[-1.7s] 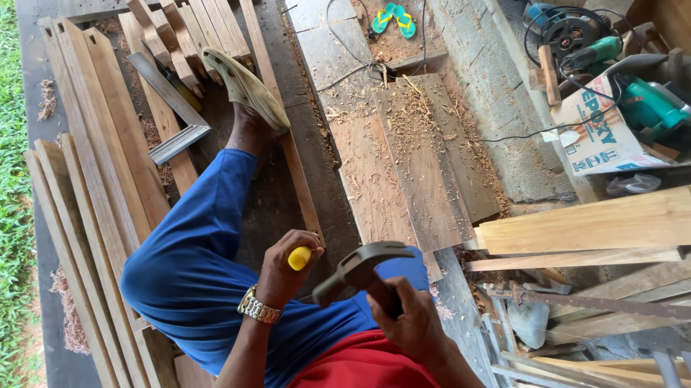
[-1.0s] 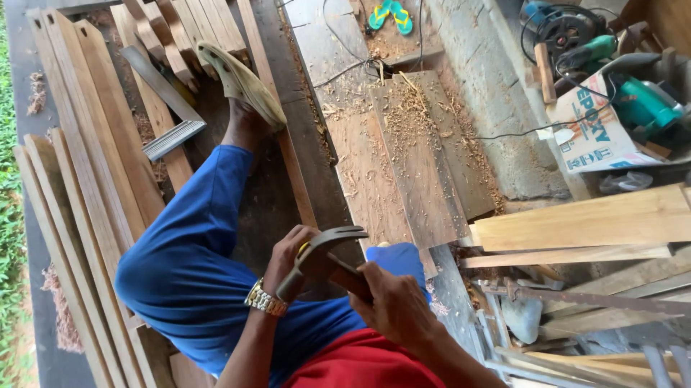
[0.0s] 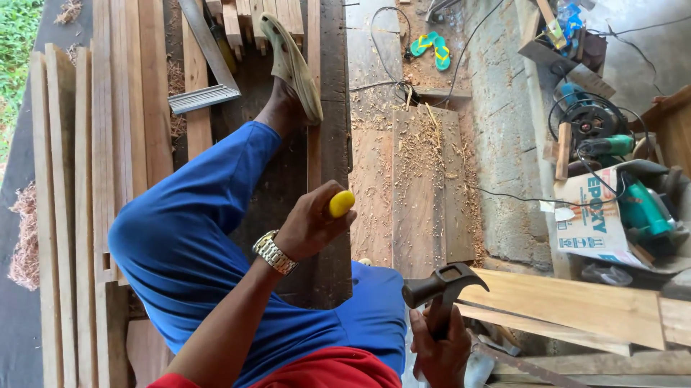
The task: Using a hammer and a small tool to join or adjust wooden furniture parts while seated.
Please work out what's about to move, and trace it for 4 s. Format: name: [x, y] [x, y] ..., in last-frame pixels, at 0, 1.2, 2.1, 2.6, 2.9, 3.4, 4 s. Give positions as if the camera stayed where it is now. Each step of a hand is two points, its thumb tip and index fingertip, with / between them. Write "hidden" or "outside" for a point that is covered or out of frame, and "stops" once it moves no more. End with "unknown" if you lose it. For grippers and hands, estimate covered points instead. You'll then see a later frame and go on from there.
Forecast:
claw hammer with dark wooden handle: [444, 299] [438, 295] [448, 278] [438, 251] [436, 237] [398, 224] [400, 223]
yellow-handled chisel: [340, 204] [355, 209] [356, 209] [359, 210] [360, 210] [362, 212] [352, 217]
left hand: [356, 215]/[346, 205] [377, 218]/[352, 218] [378, 217]/[357, 217] [379, 217]/[358, 219] [380, 217]/[359, 219] [373, 227]/[372, 219] [366, 235]/[359, 225]
right hand: [415, 313]/[425, 316] [412, 308]/[423, 302] [423, 292]/[441, 299] [417, 267]/[435, 268] [416, 253]/[435, 252] [396, 257]/[410, 243] [395, 252]/[406, 235]

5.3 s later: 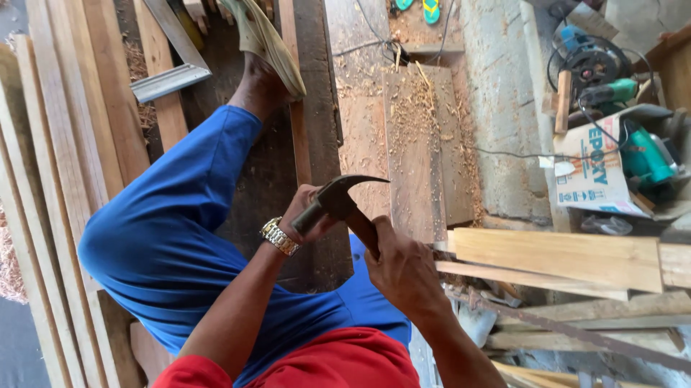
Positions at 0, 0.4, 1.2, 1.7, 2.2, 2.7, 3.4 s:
claw hammer with dark wooden handle: [349, 213] [396, 217] [415, 224] [410, 216] [387, 207] [355, 210] [356, 222]
yellow-handled chisel: hidden [338, 188] [349, 191] [352, 191] [349, 191] hidden hidden
left hand: [345, 217]/[344, 206] [361, 192]/[345, 197] [374, 198]/[348, 200] [376, 197]/[356, 200] [362, 209]/[363, 199] [347, 210]/[349, 198] [338, 221]/[335, 216]
right hand: [370, 250]/[380, 233] [389, 245]/[407, 233] [400, 251]/[421, 244] [397, 241]/[413, 233] [390, 238]/[407, 227] [369, 242]/[383, 225] [371, 245]/[387, 230]

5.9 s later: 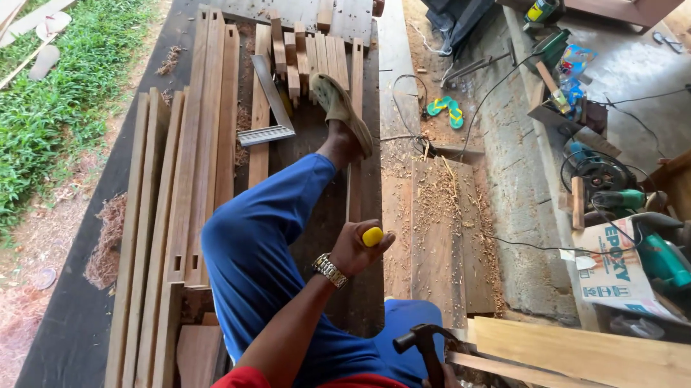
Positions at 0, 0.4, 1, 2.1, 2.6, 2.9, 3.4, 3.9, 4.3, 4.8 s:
claw hammer with dark wooden handle: [428, 350] outside hidden hidden hidden hidden [444, 290] [432, 278] stops
yellow-handled chisel: [371, 236] [369, 213] [352, 197] [456, 288] [391, 235] [363, 214] [313, 278] hidden hidden hidden
left hand: [395, 237]/[376, 245] [386, 214]/[374, 216] [379, 199]/[367, 211] [509, 254]/[583, 176] [432, 250]/[439, 242] [395, 223]/[391, 227] [349, 174]/[349, 167] [348, 155]/[356, 137] [338, 139]/[354, 137] [354, 134]/[360, 134]
right hand: [421, 376]/[428, 359] outside [483, 315]/[485, 317] unknown

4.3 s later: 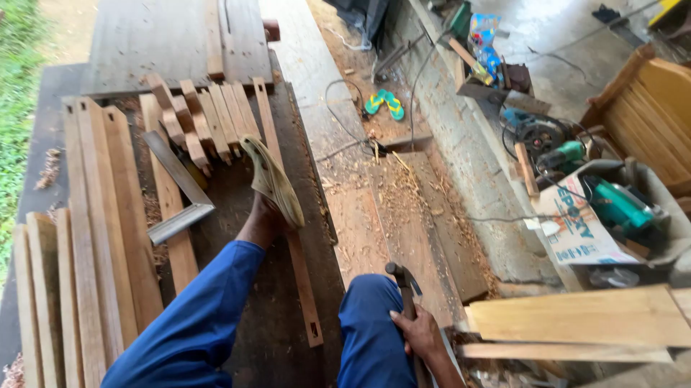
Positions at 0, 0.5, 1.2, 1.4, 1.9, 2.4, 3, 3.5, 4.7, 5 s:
claw hammer with dark wooden handle: [409, 306] [412, 300] [421, 309] [423, 311] [419, 306] [422, 304] [361, 290] [347, 302] [349, 310] [346, 318]
yellow-handled chisel: hidden hidden [329, 283] [329, 286] [334, 285] [335, 286] hidden hidden [316, 320] [311, 310]
left hand: [266, 190]/[282, 182] [277, 186]/[284, 182] [359, 287]/[334, 292] [357, 292]/[330, 297] [359, 288]/[341, 294] [359, 289]/[340, 294] [356, 301]/[351, 297] [347, 308]/[342, 303] [338, 317]/[333, 322] [329, 303]/[320, 306]
right hand: [391, 312]/[402, 315] [397, 312]/[407, 318] [401, 326]/[409, 322] [401, 327]/[411, 323] [399, 325]/[408, 319] [402, 322]/[410, 315] [373, 323]/[382, 300] [370, 326]/[373, 308] [361, 323]/[367, 303] [363, 333]/[366, 311]

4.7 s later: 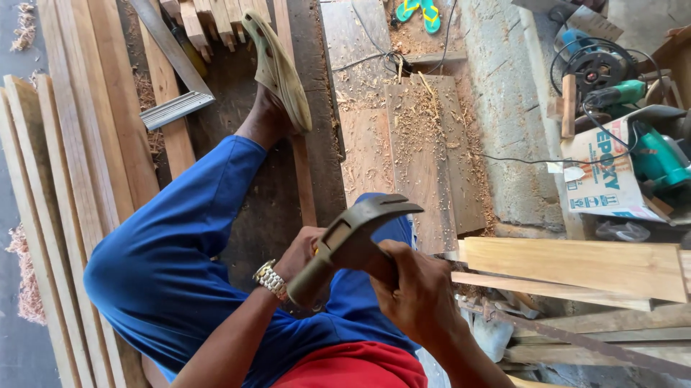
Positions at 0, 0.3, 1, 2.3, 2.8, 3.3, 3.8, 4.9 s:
claw hammer with dark wooden handle: [360, 251] [354, 256] [336, 251] [383, 229] [384, 233] [365, 254] [370, 256] [388, 229]
yellow-handled chisel: [316, 247] [313, 236] hidden [334, 224] [329, 227] [326, 230] [326, 235] [320, 218]
left hand: [341, 249]/[335, 252] [333, 233]/[323, 233] [343, 235]/[331, 242] [356, 233]/[344, 234] [351, 223]/[335, 231] [345, 234]/[334, 234] [345, 244]/[335, 241] [348, 214]/[330, 224]
right hand: [371, 267]/[383, 247] [369, 274]/[378, 254] [365, 276]/[368, 254] [386, 256]/[399, 241] [384, 257]/[397, 239] [373, 265]/[385, 247] [370, 265]/[379, 249] [378, 257]/[399, 250]

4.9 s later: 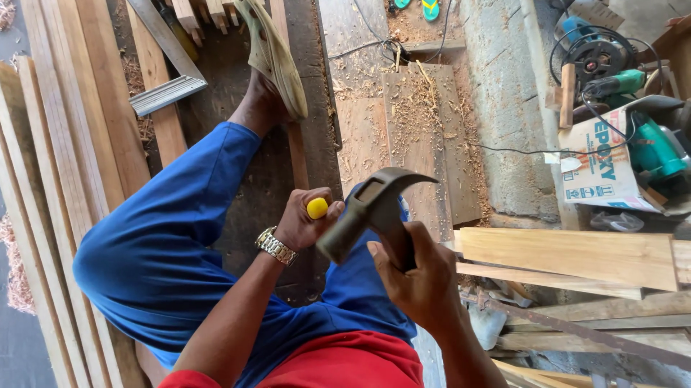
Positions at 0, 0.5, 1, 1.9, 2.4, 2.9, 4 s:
claw hammer with dark wooden handle: [385, 220] [341, 218] [352, 219] [413, 277] [374, 248] [377, 220] [393, 221]
yellow-handled chisel: [316, 208] [328, 230] [338, 251] [317, 214] [322, 215] [323, 210] [323, 201]
left hand: [345, 205]/[326, 214] [336, 217]/[330, 204] [347, 240]/[339, 239] [343, 213]/[322, 219] [344, 217]/[333, 213] [346, 209]/[332, 214] [349, 204]/[330, 211]
right hand: [375, 249]/[397, 241] [362, 249]/[372, 238] [367, 251]/[375, 232] [376, 248]/[392, 243] [367, 257]/[377, 243] [380, 251]/[394, 236] [382, 248]/[401, 242]

